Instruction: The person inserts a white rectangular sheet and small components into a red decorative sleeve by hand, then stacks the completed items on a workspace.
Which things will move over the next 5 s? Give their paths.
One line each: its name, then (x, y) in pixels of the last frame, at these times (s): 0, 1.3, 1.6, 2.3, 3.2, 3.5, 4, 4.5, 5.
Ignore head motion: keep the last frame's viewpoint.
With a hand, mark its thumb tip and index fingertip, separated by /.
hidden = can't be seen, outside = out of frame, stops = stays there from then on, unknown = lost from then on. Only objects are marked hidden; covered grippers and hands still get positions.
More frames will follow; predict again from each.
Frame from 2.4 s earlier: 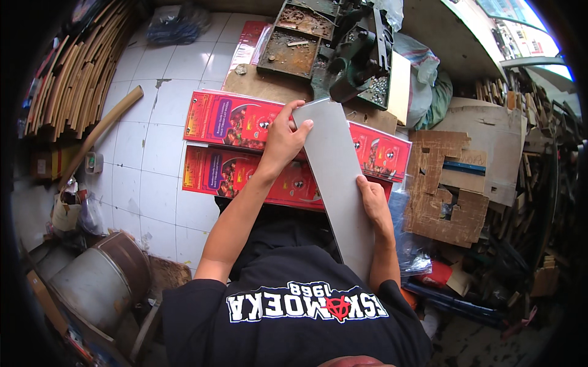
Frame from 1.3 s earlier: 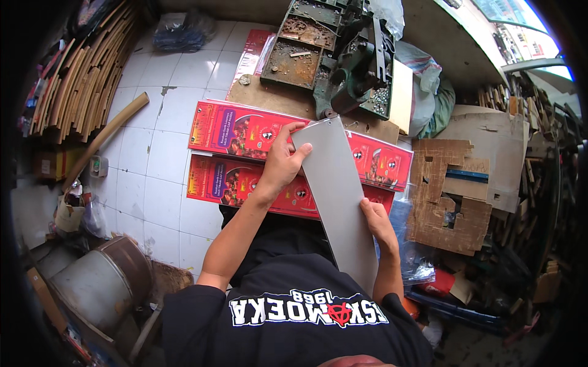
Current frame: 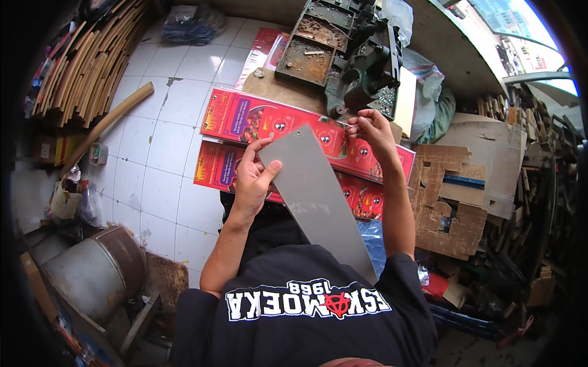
red printed sleeve with grey back: (317, 202) (317, 203) (316, 203) (319, 225) (348, 189) (356, 196) (358, 183) stops
left hand: (277, 160)/(269, 140) (279, 165)/(270, 141) (279, 163)/(268, 140) (281, 119)/(301, 118) (307, 124)/(303, 117) (333, 143)/(332, 137) (335, 127)/(327, 107) stops
right hand: (361, 116)/(356, 116) (345, 111)/(344, 103) (343, 110)/(347, 102) (358, 129)/(361, 114) (366, 227)/(376, 197) (374, 212)/(383, 191) (373, 187)/(381, 172) stops

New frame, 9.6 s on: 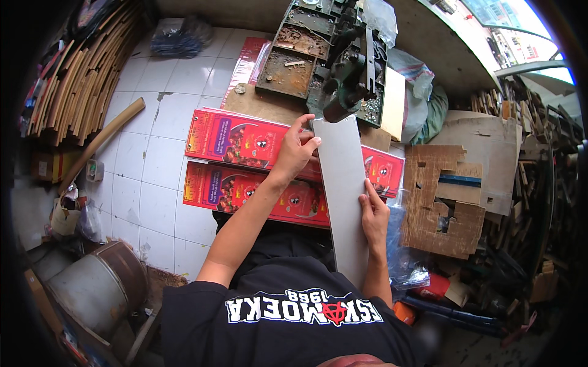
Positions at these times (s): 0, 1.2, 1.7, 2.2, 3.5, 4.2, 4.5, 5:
red printed sleeve with grey back: (345, 195) (345, 194) (346, 193) (344, 194) (348, 209) (366, 212) (364, 208) (349, 202)
left hand: (319, 139)/(314, 118) (319, 138)/(313, 116) (319, 137)/(313, 115) (318, 139)/(313, 118) (319, 154)/(314, 125) (326, 154)/(312, 97) (333, 129)/(332, 102) (307, 106)/(313, 105)
right hand: (362, 196)/(367, 181) (361, 195)/(367, 181) (362, 194)/(368, 179) (361, 196)/(367, 180) (360, 215)/(373, 197) (380, 220)/(402, 204) (376, 217)/(398, 199) (364, 225)/(384, 192)

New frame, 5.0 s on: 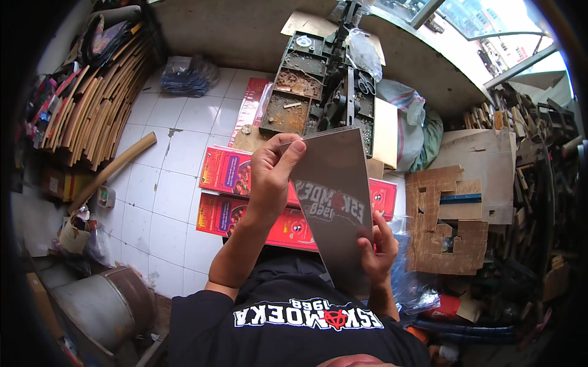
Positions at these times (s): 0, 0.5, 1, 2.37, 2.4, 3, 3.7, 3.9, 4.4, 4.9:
red printed sleeve with grey back: (340, 220) (310, 225) (333, 210) (327, 230) (326, 230) (299, 256) (304, 194) (303, 187) stops
left hand: (298, 142)/(303, 141) (258, 152)/(278, 133) (253, 167)/(267, 153) (267, 179)/(274, 165) (267, 179)/(275, 165) (214, 230)/(219, 217) (197, 179)/(185, 175) (221, 188)/(189, 169) (225, 198)/(211, 168) (228, 203)/(209, 169)
right hand: (357, 241)/(374, 212) (328, 245)/(316, 229) (356, 225)/(367, 205) (346, 240)/(359, 221) (345, 240)/(359, 221) (350, 249)/(358, 229) (400, 208)/(396, 204) (381, 213)/(403, 198) (368, 221)/(387, 197) (366, 222)/(387, 198)

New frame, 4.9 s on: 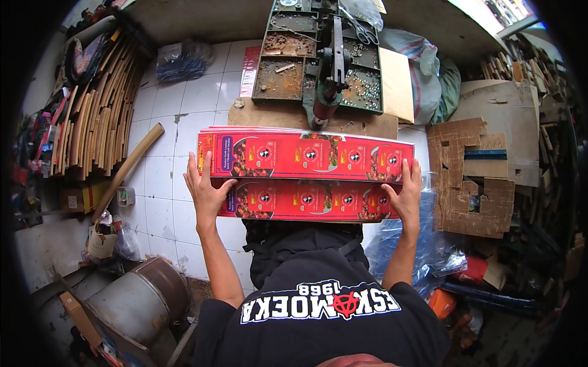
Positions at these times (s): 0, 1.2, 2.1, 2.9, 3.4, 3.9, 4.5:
left hand: (234, 182)/(207, 151) (257, 182)/(273, 145) (255, 182)/(268, 139) (256, 181)/(270, 140) (260, 180)/(275, 136) stops
right hand: (385, 186)/(406, 158) (348, 186)/(346, 139) (349, 185)/(351, 139) (348, 184)/(346, 138) unknown

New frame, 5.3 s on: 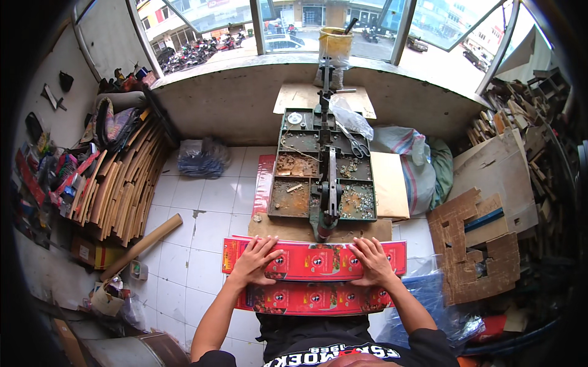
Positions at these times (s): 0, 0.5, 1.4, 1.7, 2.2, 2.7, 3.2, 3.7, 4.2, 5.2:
left hand: (274, 281)/(283, 249) (274, 282)/(277, 256) (273, 281)/(276, 257) (271, 281)/(277, 256) (271, 282)/(275, 257) (270, 282)/(275, 257) (271, 282)/(278, 255) (271, 284)/(279, 255) (271, 280)/(280, 252) (221, 283)/(225, 284)
right hand: (353, 282)/(351, 245) (351, 282)/(349, 246) (351, 272)/(362, 254) (353, 269)/(363, 255) (353, 267)/(364, 254) (355, 265)/(363, 256) (355, 264)/(363, 254) (355, 264)/(363, 254) (357, 261)/(365, 253) (401, 277)/(403, 276)

